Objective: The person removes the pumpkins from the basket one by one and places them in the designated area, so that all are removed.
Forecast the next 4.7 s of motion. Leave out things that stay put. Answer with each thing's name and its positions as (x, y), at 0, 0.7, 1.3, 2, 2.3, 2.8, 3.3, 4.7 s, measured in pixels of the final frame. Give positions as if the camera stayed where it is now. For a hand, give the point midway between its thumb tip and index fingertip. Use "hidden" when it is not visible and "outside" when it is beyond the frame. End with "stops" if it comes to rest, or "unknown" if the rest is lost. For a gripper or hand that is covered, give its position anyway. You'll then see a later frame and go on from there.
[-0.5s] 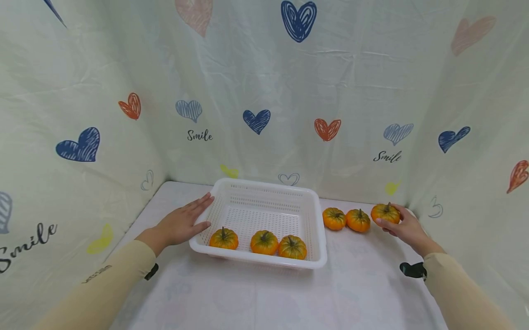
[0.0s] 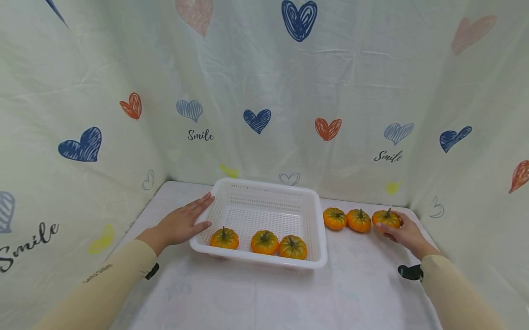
right hand: (387, 220) (386, 223) (385, 222) (385, 221) (385, 220) (386, 222) (394, 223) (334, 164)

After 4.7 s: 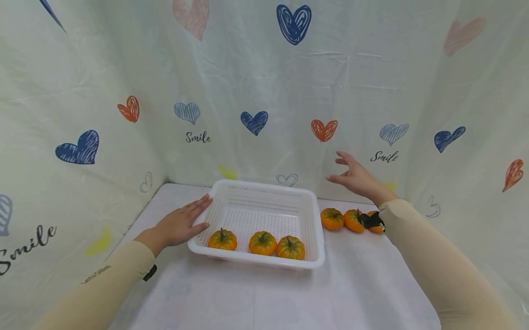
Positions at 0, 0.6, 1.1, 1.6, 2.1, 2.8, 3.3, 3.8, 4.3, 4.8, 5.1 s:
small orange pumpkin: (263, 244) (263, 244) (263, 244) (263, 244) (263, 244) (256, 236) stops
right hand: (331, 165) (269, 184) (257, 204) (258, 224) (258, 238) (253, 235) stops

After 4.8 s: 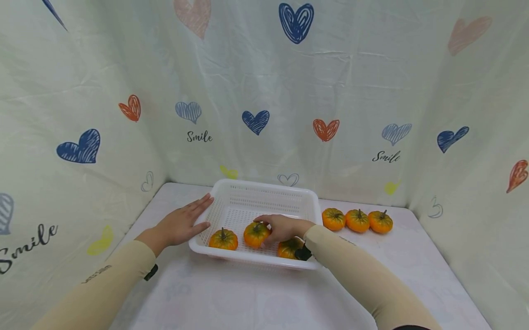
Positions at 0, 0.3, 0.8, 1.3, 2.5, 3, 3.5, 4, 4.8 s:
small orange pumpkin: (257, 235) (257, 233) (260, 225) (266, 211) (307, 191) (329, 193) (340, 204) (347, 220) (343, 241)
right hand: (253, 236) (254, 234) (256, 225) (262, 211) (304, 191) (326, 192) (339, 204) (345, 219) (340, 242)

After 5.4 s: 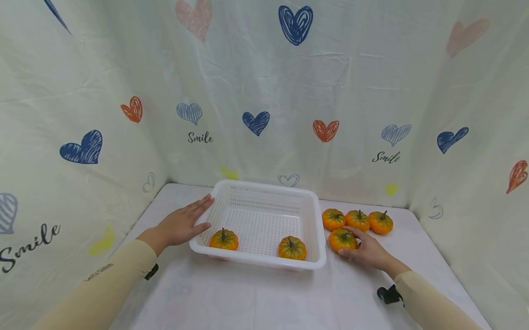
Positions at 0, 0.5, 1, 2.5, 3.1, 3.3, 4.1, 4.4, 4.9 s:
right hand: (340, 242) (341, 242) (342, 241) (342, 241) (349, 240) (358, 232) (307, 195) (282, 205) (275, 224)

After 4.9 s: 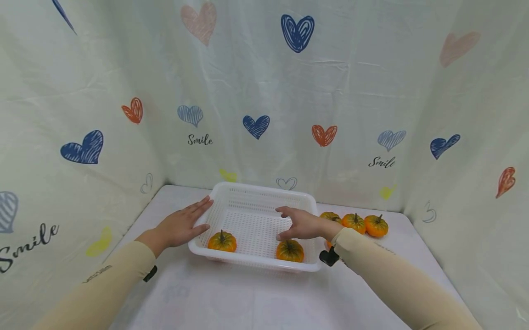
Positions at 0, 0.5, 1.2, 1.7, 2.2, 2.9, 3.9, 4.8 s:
small orange pumpkin: (290, 251) (290, 251) (277, 246) (279, 246) (267, 243) (255, 241) stops
right hand: (274, 226) (274, 237) (256, 231) (269, 234) (259, 231) (252, 233) (248, 241) (248, 242)

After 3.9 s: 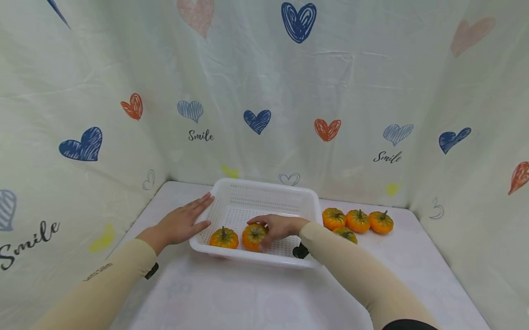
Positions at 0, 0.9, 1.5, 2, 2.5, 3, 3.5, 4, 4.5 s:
small orange pumpkin: (255, 237) (254, 237) (255, 233) (255, 226) (260, 214) (267, 206) (282, 199) (309, 197) (339, 205)
right hand: (250, 239) (250, 239) (250, 235) (250, 228) (254, 216) (262, 206) (278, 199) (305, 197) (335, 205)

